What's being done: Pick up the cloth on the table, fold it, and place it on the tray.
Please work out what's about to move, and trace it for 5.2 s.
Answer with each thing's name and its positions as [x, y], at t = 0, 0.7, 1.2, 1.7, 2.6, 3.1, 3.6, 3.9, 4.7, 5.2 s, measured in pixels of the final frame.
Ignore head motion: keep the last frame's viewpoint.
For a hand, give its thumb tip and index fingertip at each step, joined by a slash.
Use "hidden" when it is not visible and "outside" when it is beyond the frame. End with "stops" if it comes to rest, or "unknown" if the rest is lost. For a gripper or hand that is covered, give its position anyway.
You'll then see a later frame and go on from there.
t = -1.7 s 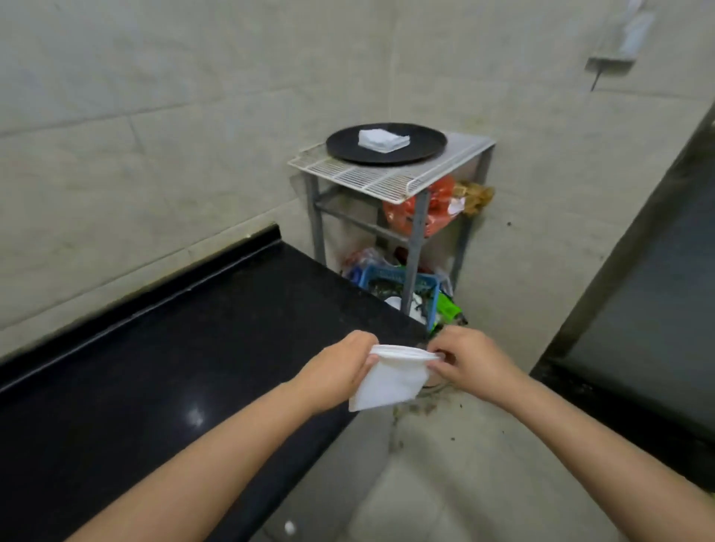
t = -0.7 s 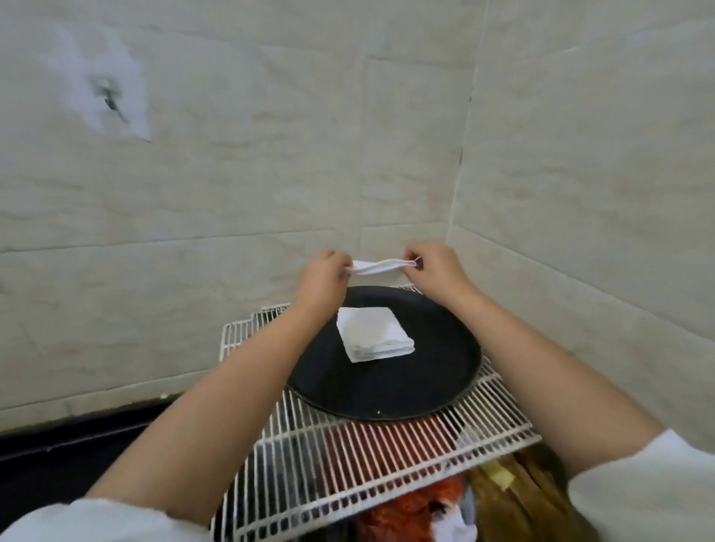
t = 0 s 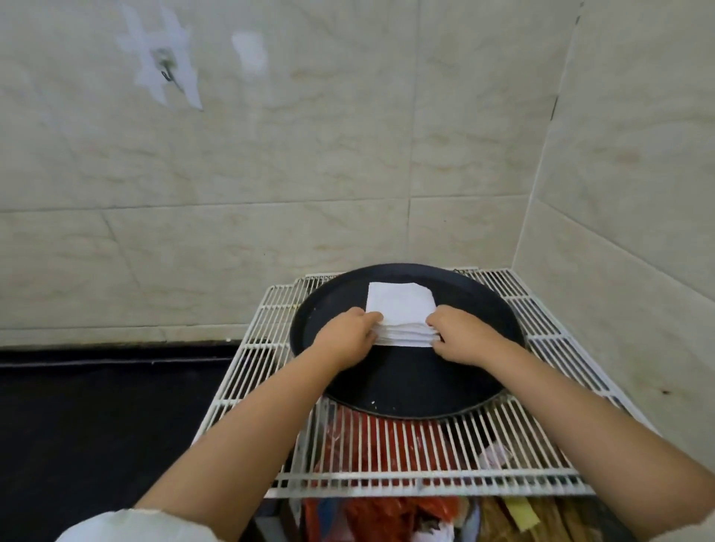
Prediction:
left hand: [374, 330]/[377, 312] outside unknown
right hand: [433, 341]/[438, 346] outside outside outside outside outside outside outside outside outside

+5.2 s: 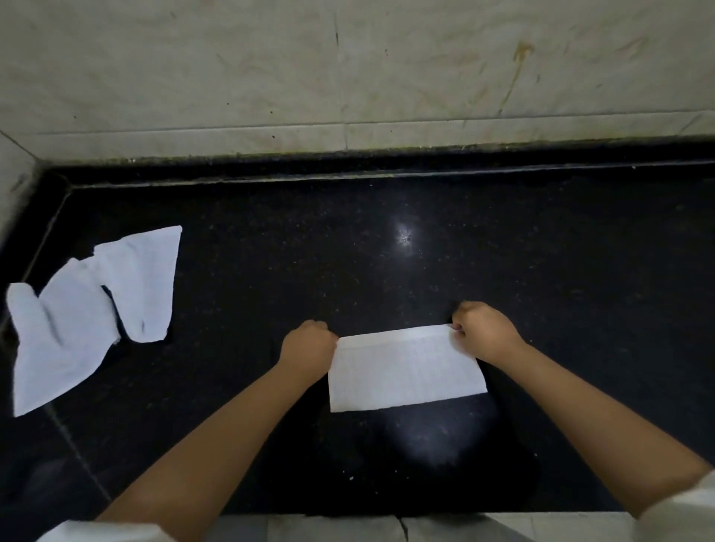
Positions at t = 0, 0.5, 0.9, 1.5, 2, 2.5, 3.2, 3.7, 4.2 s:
white cloth: [404, 368] [406, 367] [393, 282] [390, 342] [362, 346] [348, 334] [350, 347] [350, 350] [350, 344]
left hand: [329, 335]/[326, 341] [332, 346]/[334, 356] [311, 318]/[320, 311] [316, 432]/[320, 414] [324, 372]/[319, 338] [269, 412]/[263, 400] [333, 314]/[333, 314] [323, 336]/[326, 330] [337, 412]/[334, 401]
right hand: [465, 325]/[464, 339] [466, 321]/[460, 325] [485, 311]/[469, 297] [458, 354]/[470, 357] [406, 327]/[414, 337] [323, 360]/[330, 361] [385, 409]/[373, 383] [402, 414]/[378, 387] [388, 364]/[378, 357]

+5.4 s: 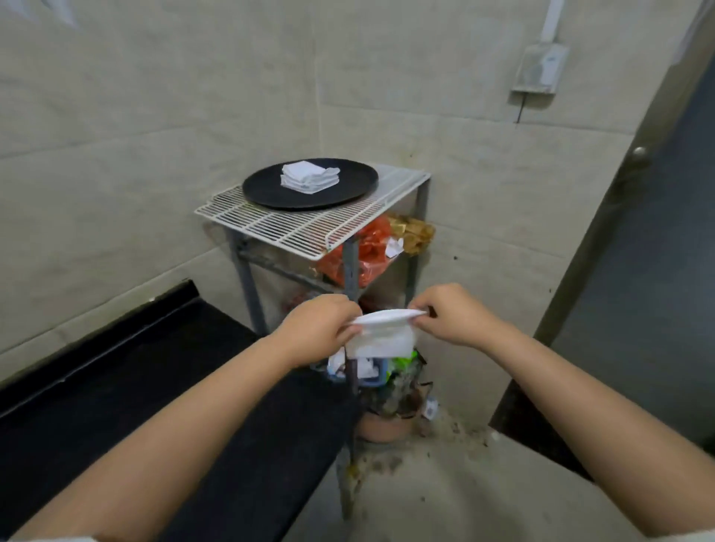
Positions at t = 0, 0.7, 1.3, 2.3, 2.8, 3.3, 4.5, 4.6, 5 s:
white cloth: [382, 333] [332, 130] [319, 130] [319, 160] [316, 164] [328, 150] hidden hidden hidden
left hand: [363, 321]/[354, 320] [304, 125]/[305, 127] [302, 152]/[295, 149] [299, 170]/[282, 167] [296, 176]/[277, 171] [225, 182]/[202, 179] unknown
right hand: [413, 317]/[418, 330] [343, 116]/[338, 123] [325, 145]/[327, 151] [311, 157]/[302, 162] [309, 171]/[298, 168] [259, 164]/[239, 153] unknown

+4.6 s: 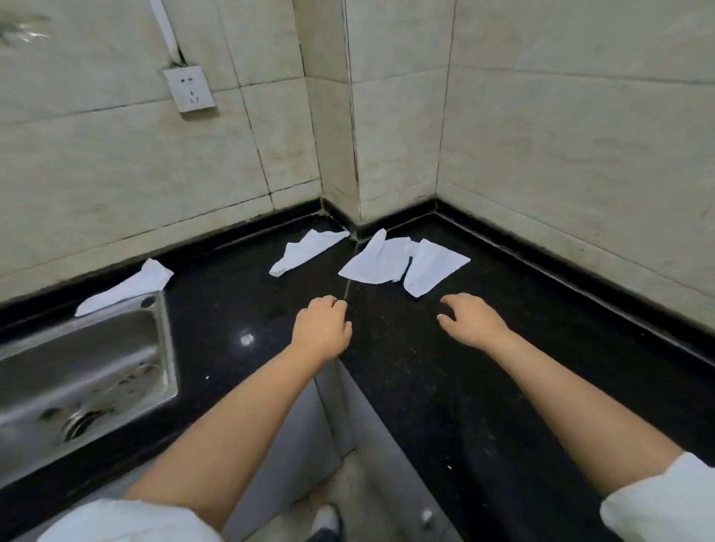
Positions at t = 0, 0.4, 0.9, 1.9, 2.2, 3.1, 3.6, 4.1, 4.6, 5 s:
white cloth: [431, 266] [431, 266] [437, 276] [481, 387] [519, 338] [488, 430] [488, 434] [485, 437] [570, 362] [506, 418]
left hand: [349, 319]/[342, 305] [343, 287]/[346, 281] [366, 285]/[373, 278] [460, 371]/[456, 370] [522, 256]/[523, 263] [456, 352]/[457, 356] [462, 346]/[470, 343] [460, 353]/[477, 354] [483, 303]/[488, 313] [433, 378]/[430, 379]
right hand: [439, 315]/[443, 299] [399, 292]/[405, 293] [417, 289]/[418, 296] [538, 431]/[524, 431] [626, 338]/[619, 340] [559, 461]/[551, 462] [566, 454]/[561, 456] [565, 453]/[562, 442] [622, 407]/[617, 407] [536, 481]/[542, 487]

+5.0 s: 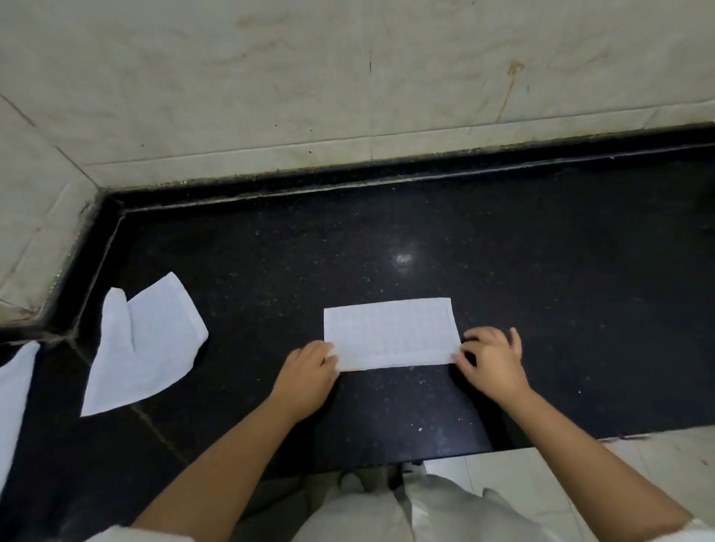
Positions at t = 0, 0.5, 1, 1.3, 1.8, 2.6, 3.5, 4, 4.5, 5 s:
white cloth: [391, 334] [391, 335] [386, 333] [343, 327] [347, 325] [369, 337] outside outside outside outside
left hand: [333, 382]/[329, 383] [336, 340]/[326, 310] [335, 337]/[325, 308] [277, 344]/[275, 320] [260, 393]/[267, 375] [337, 411]/[347, 390] outside outside outside outside
right hand: [458, 361]/[462, 359] [458, 348]/[462, 351] [442, 335]/[438, 341] [349, 327]/[348, 335] [338, 335]/[336, 349] [399, 345]/[395, 354] outside outside outside outside

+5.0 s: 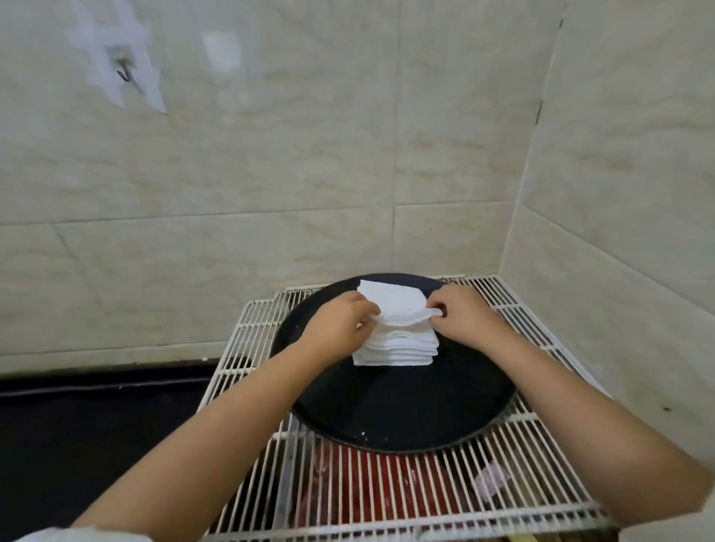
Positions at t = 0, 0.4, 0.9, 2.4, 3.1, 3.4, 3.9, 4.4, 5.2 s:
white cloth: [397, 305] [379, 308] hidden hidden hidden hidden hidden hidden hidden
left hand: [372, 318]/[377, 308] [324, 327]/[328, 306] outside outside outside outside outside outside outside
right hand: [437, 315]/[430, 322] [396, 326]/[391, 305] outside outside outside outside outside outside outside

